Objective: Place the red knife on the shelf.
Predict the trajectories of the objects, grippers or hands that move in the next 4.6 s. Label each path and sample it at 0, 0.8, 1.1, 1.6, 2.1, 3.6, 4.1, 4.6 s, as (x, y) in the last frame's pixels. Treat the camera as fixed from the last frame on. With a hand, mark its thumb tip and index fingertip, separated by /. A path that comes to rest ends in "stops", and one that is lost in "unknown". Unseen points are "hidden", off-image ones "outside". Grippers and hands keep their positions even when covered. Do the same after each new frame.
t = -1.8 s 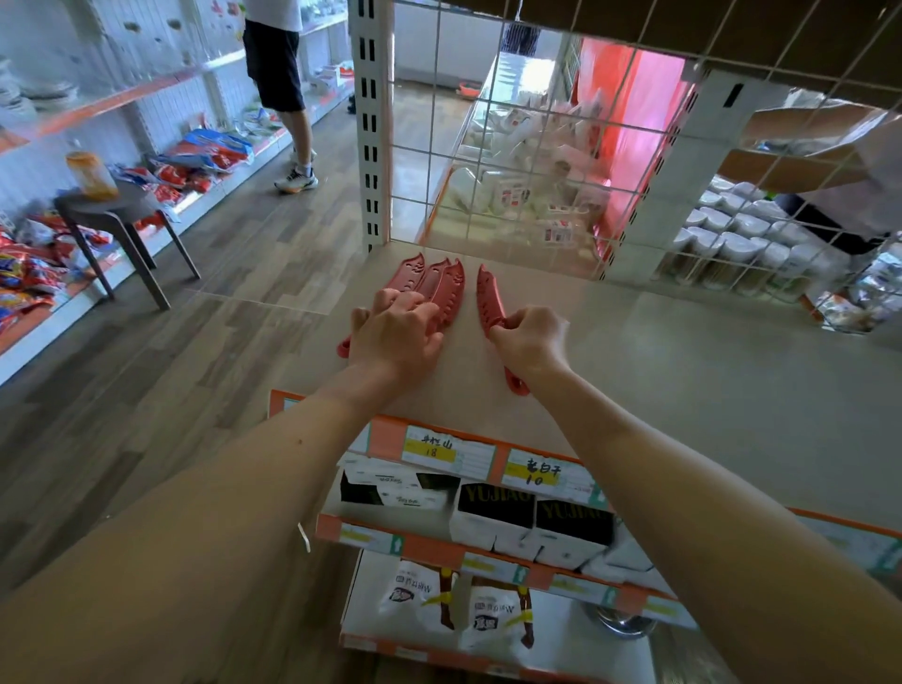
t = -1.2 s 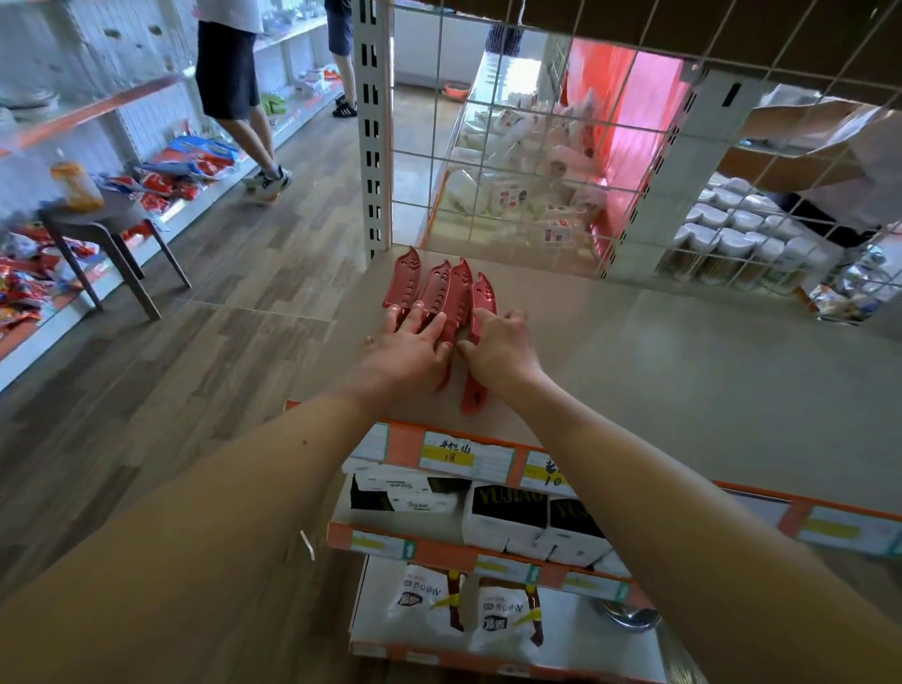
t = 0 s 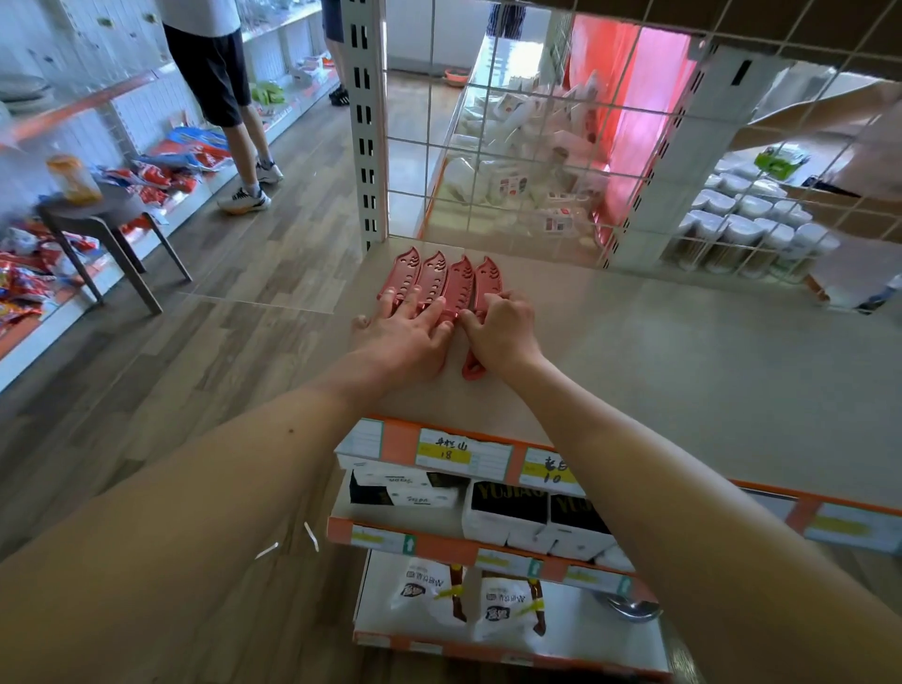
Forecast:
left hand: (447, 319)/(438, 290) (443, 345)/(443, 307) (442, 344)/(445, 308) (484, 346)/(467, 304) (792, 569)/(748, 491) outside outside outside
right hand: (463, 307)/(481, 314) (462, 351)/(466, 351) (466, 359)/(469, 357) (529, 378)/(542, 340) (832, 602)/(799, 544) outside outside outside

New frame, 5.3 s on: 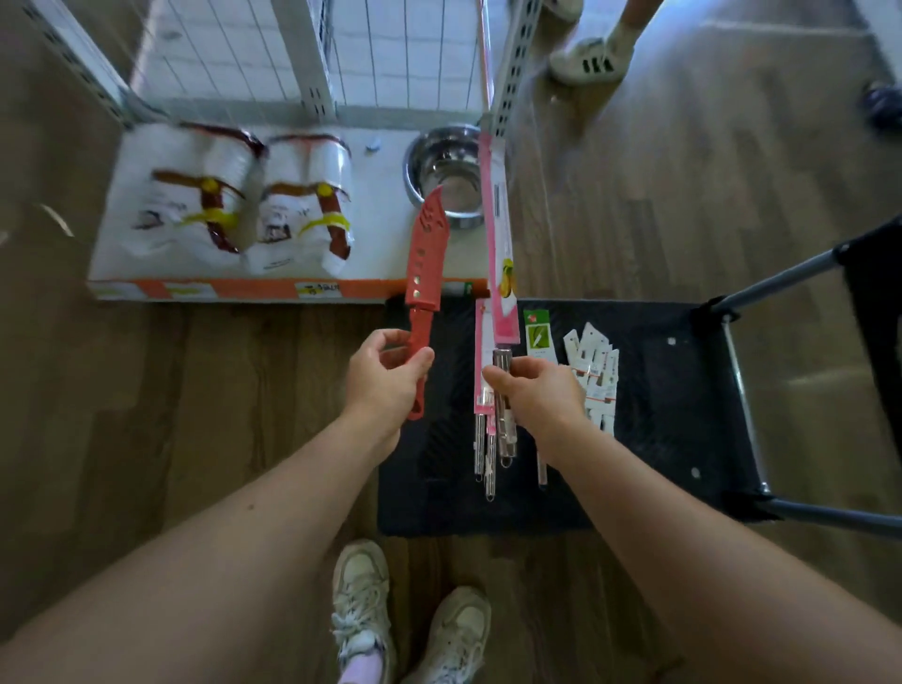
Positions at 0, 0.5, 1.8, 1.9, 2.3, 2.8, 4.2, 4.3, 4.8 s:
long steel knife in pink packaging: (502, 289) outside hidden hidden hidden hidden hidden hidden hidden

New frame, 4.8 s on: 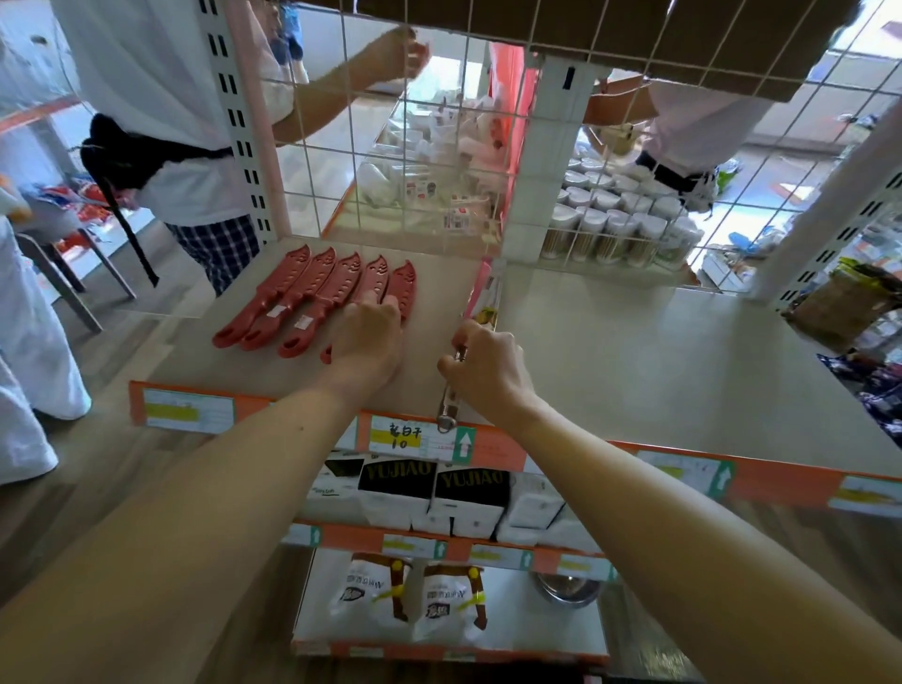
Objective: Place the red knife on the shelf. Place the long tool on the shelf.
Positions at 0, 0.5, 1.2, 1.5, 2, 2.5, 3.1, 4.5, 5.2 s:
long steel knife in pink packaging: (474, 327) (460, 323) (459, 314) stops
long steel knife in pink packaging: hidden hidden outside outside outside outside outside outside (643, 491)
long steel knife in pink packaging: hidden hidden outside outside outside outside outside outside (703, 538)
left hand: (392, 319)/(384, 308) (395, 325)/(384, 308) (471, 329)/(458, 302) (576, 396)/(550, 344) outside outside outside outside outside
right hand: (448, 355)/(453, 340) (434, 340)/(450, 326) (534, 381)/(551, 356) (675, 473)/(670, 427) outside outside outside outside outside

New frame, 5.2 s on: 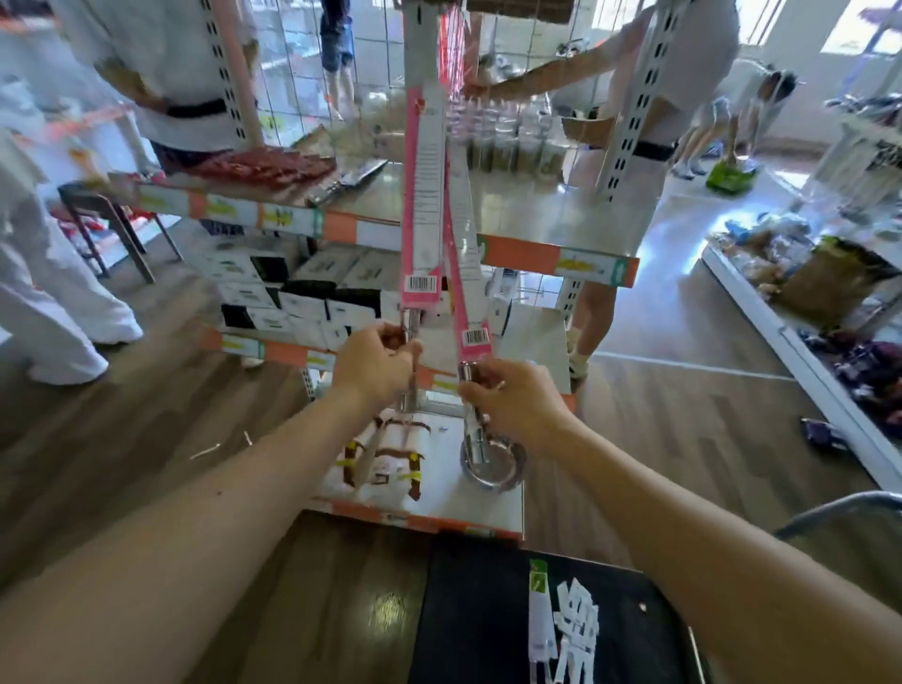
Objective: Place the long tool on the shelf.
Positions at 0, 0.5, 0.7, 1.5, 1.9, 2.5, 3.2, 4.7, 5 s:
long steel knife in pink packaging: (420, 247) (350, 183) (349, 165) (378, 175) (369, 184) (371, 187) (366, 181) stops
long steel knife in pink packaging: (468, 289) (424, 209) (413, 195) (410, 189) (406, 192) (397, 198) (389, 185) stops
left hand: (418, 335)/(409, 335) (342, 215)/(340, 225) (330, 180)/(322, 186) (357, 190)/(353, 182) (355, 190)/(352, 190) (354, 192)/(353, 193) (357, 187)/(349, 178) (482, 232)/(483, 207) (557, 349)/(546, 320)
right hand: (461, 380)/(467, 387) (388, 236)/(399, 255) (373, 200)/(379, 215) (381, 189)/(388, 201) (378, 191)/(389, 202) (368, 198)/(380, 209) (366, 192)/(374, 193) (537, 285)/(539, 291) (615, 385)/(610, 385)

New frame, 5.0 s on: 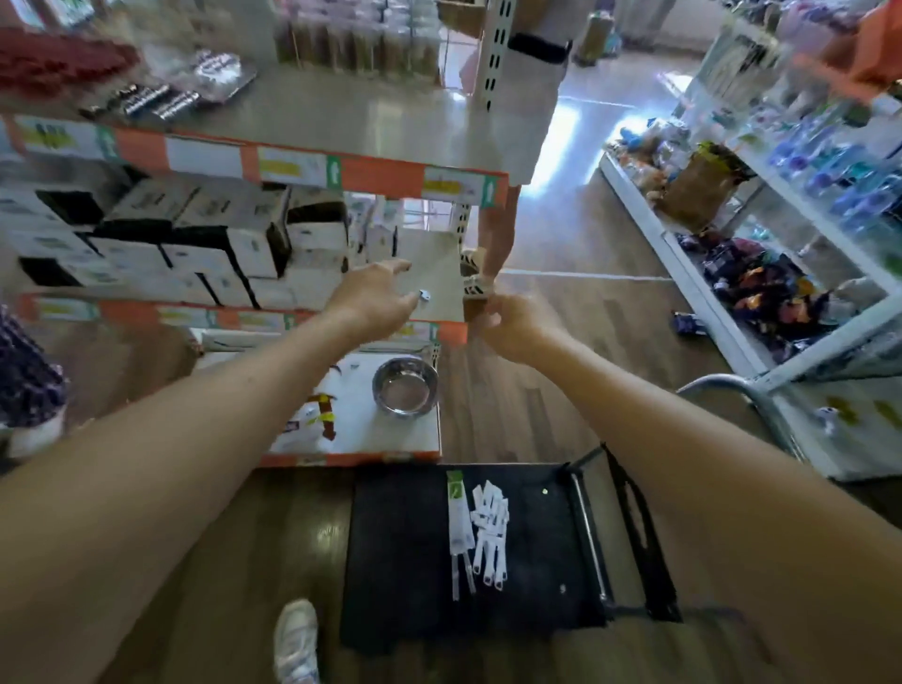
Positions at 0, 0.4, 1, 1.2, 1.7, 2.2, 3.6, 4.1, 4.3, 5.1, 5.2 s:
steel knife in green-white packaging: (457, 530) (457, 530) (457, 530) (457, 530) (453, 530) (450, 530) (478, 345) (426, 283) (400, 234) (258, 80) (258, 82)
steel knife in green-white packaging: (468, 533) (468, 533) (468, 533) (468, 533) (466, 536) (466, 536) (537, 345) (528, 263) (497, 234) (320, 74) (310, 73)
left hand: (418, 288)/(409, 255) (464, 433)/(457, 417) (448, 562)/(441, 552) (456, 563)/(444, 555) (451, 564)/(450, 565) (456, 569)/(438, 562) (486, 382)/(472, 380) (443, 318)/(420, 310) (404, 297)/(378, 296) (236, 115)/(225, 114) (239, 116)/(233, 114)
right hand: (482, 319)/(481, 318) (510, 457)/(511, 458) (479, 573)/(478, 568) (469, 563)/(470, 558) (464, 562)/(472, 568) (466, 564)/(471, 569) (525, 386)/(531, 399) (518, 324)/(535, 347) (489, 300)/(507, 322) (314, 111)/(315, 127) (303, 109)/(306, 123)

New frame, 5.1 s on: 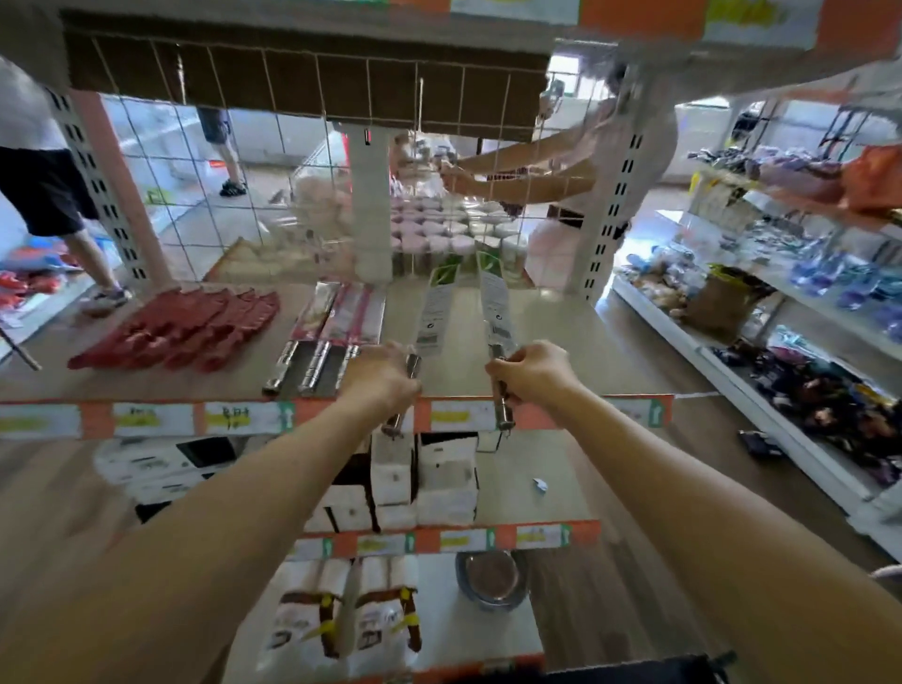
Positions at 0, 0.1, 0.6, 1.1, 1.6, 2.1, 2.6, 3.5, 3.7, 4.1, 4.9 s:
steel knife in green-white packaging: (498, 333) (483, 330) (453, 339) (450, 339) (450, 335) (448, 333) (446, 332) (459, 340) (459, 340) hidden hidden
left hand: (415, 377)/(399, 372) (413, 373)/(402, 368) (444, 369)/(420, 359) (438, 361)/(416, 359) (434, 354)/(409, 346) (428, 355)/(403, 346) (429, 354)/(401, 332) (612, 415)/(568, 388) (714, 530)/(664, 502) outside outside
right hand: (492, 365)/(499, 384) (476, 361)/(485, 378) (440, 362)/(457, 372) (440, 361)/(456, 366) (435, 355)/(452, 359) (438, 349)/(452, 361) (433, 341)/(457, 361) (687, 453)/(688, 446) (795, 564)/(779, 545) outside outside

